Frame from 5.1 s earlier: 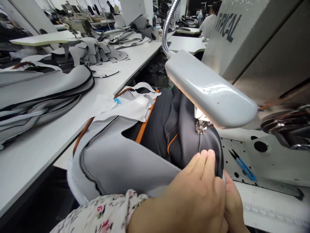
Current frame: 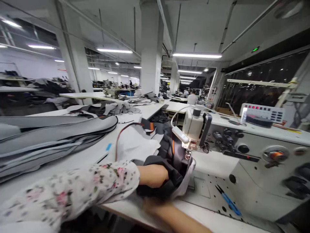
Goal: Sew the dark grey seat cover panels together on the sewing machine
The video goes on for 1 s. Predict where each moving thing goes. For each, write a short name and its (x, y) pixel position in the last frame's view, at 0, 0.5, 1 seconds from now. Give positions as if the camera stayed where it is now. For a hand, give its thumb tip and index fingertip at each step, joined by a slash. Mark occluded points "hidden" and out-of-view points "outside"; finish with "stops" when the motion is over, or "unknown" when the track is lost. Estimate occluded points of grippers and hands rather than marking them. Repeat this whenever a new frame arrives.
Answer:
dark grey seat cover with orange stripe: (162, 155) (166, 168) (158, 167)
left hand: (173, 175)/(171, 170) outside unknown

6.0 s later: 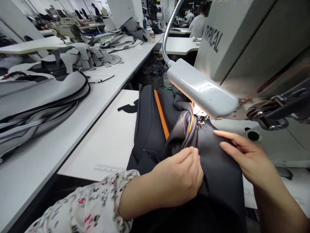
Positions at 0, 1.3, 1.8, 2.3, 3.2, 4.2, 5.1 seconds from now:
dark grey seat cover with orange stripe: (182, 146) (180, 155) (179, 155) (173, 156) (172, 163) (178, 156) (177, 150)
left hand: (197, 175)/(200, 160) (196, 143)/(201, 142) (187, 129)/(200, 139) (182, 131)/(197, 138) (186, 152)/(187, 155) (175, 142)/(197, 148) (182, 132)/(198, 143)
right hand: (226, 141)/(219, 132) (216, 124)/(215, 120) (212, 120)/(210, 118) (216, 170)/(207, 172) (225, 195)/(222, 176) (224, 165)/(203, 152) (218, 137)/(204, 129)

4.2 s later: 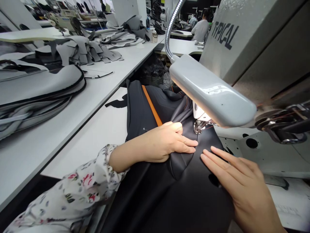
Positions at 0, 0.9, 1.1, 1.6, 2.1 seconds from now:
dark grey seat cover with orange stripe: (174, 162) (174, 155) (177, 154) (178, 153) (176, 142)
left hand: (173, 147)/(196, 154) (181, 136)/(197, 148) (182, 134)/(196, 149) (184, 146)/(199, 151) (170, 181)/(180, 176)
right hand: (223, 175)/(201, 159) (218, 144)/(204, 134) (216, 138)/(203, 130) (208, 132)/(202, 126) (220, 157)/(216, 148)

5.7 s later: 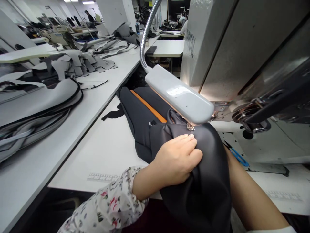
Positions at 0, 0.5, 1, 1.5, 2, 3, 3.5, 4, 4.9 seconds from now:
dark grey seat cover with orange stripe: (179, 142) (180, 142) (169, 137) (168, 136) (170, 136) (176, 133) (175, 129) (168, 127) (166, 126)
left hand: (192, 155)/(193, 158) (189, 145)/(192, 149) (178, 150)/(188, 156) (188, 168)/(194, 175) (185, 181)/(195, 179) (185, 150)/(190, 146) (189, 139)/(190, 140) (178, 169)/(183, 163) (182, 149)/(184, 149)

